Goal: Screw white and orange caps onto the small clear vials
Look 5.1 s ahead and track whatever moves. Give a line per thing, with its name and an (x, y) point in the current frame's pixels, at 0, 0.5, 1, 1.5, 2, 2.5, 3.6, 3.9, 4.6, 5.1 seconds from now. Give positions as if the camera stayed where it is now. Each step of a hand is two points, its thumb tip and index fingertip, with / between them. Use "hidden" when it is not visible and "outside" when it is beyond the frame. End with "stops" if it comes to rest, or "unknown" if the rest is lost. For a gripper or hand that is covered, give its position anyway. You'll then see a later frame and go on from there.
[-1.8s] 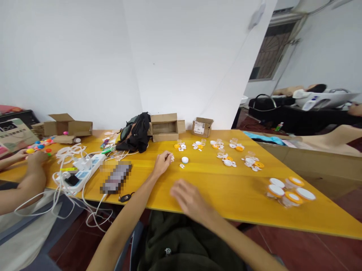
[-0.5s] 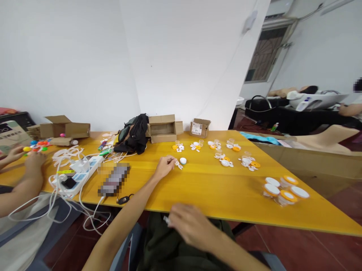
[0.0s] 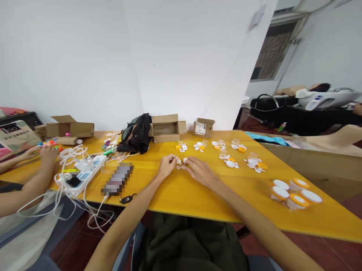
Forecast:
small white plastic piece: (179, 160) (181, 162) (182, 162) (182, 162) (184, 162) (184, 163) (185, 163) (185, 164) (182, 160) (176, 156)
small white plastic piece: (179, 188) (185, 163) (188, 165) (186, 164) (187, 163) (187, 164) (187, 164) (187, 165) hidden hidden
left hand: (178, 158)/(178, 163) (181, 161)/(183, 164) (183, 168)/(185, 168) (182, 166)/(186, 165) (184, 166)/(189, 161) (185, 164)/(189, 162) (186, 163)/(188, 164) (187, 164)/(187, 166) (184, 160)/(183, 160) (177, 156)/(177, 155)

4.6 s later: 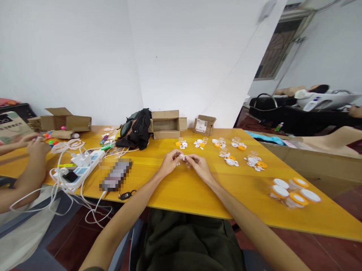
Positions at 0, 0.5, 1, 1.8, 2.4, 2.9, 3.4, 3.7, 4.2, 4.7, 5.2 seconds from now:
small white plastic piece: (182, 157) (176, 153) (179, 155) (181, 156) (182, 158) stops
left hand: (184, 156)/(183, 157) (177, 152)/(177, 152) (181, 155)/(179, 155) (185, 158)/(184, 155) (186, 160)/(184, 157) (186, 161)/(186, 157) (188, 160)/(186, 158) (187, 160)/(183, 159) stops
right hand: (185, 157)/(183, 161) (176, 165)/(176, 168) (179, 165)/(177, 168) (184, 158)/(185, 157) stops

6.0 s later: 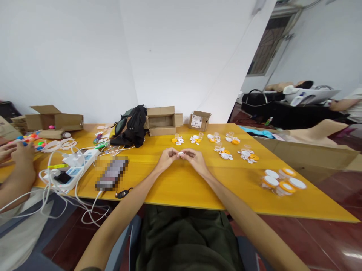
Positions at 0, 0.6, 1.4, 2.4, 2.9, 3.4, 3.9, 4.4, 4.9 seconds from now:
small white plastic piece: (181, 154) (181, 154) (189, 149) (184, 152) (183, 152) hidden hidden hidden hidden
right hand: (180, 154)/(179, 154) (180, 155)/(179, 154) (188, 148)/(189, 149) (183, 153)/(180, 153) (183, 152)/(179, 153) (184, 152)/(182, 155) (183, 151)/(183, 150) (183, 151)/(183, 151) (185, 154)/(182, 156)

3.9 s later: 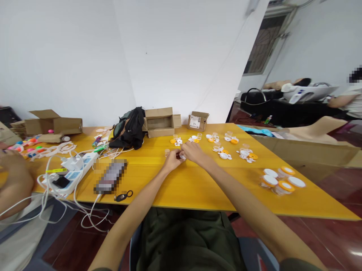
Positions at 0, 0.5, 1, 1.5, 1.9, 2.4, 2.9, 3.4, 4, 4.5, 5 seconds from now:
left hand: (183, 160)/(183, 157) (182, 160)/(183, 156) (184, 160)/(182, 155) (183, 160)/(183, 152) (185, 160)/(183, 152) (184, 160)/(183, 152) (184, 160)/(183, 152) (183, 159)/(184, 155) (185, 157)/(183, 151) (187, 155)/(184, 149) (188, 155)/(186, 150)

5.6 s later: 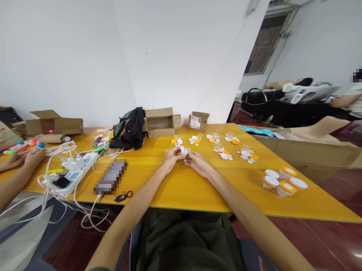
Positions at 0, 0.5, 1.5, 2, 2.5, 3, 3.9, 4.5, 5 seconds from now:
white cap with teal band: (185, 153) (183, 152) (185, 152) (185, 152) (185, 152) (185, 152) (184, 152) (186, 152) (191, 149)
small white plastic piece: (183, 149) (181, 148) (183, 148) (183, 148) (183, 148) (182, 148) (182, 148) (184, 148) (190, 144)
left hand: (188, 155)/(186, 151) (187, 153)/(185, 149) (188, 155)/(186, 150) (188, 155)/(186, 150) (188, 155)/(186, 150) (189, 155)/(186, 150) (188, 155)/(186, 150) (190, 156)/(187, 148) (173, 153)/(173, 148)
right hand: (184, 150)/(184, 155) (184, 151)/(184, 154) (185, 147)/(183, 155) (186, 150)/(183, 154) (186, 150)/(183, 154) (186, 149)/(184, 154) (186, 150)/(184, 153) (187, 151)/(186, 152) (192, 148)/(194, 149)

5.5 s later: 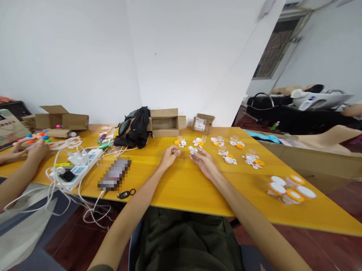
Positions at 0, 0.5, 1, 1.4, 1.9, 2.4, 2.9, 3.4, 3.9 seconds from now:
small clear vial: (176, 152) (179, 150) (184, 153) stops
left hand: (182, 152)/(179, 151) (182, 147)/(182, 147) (186, 152)/(186, 149) (188, 153)/(187, 152) (188, 155)/(187, 152) (188, 155)/(187, 152) (189, 153)/(186, 153) stops
right hand: (192, 152)/(195, 150) (188, 155)/(191, 152) (186, 156)/(189, 152) stops

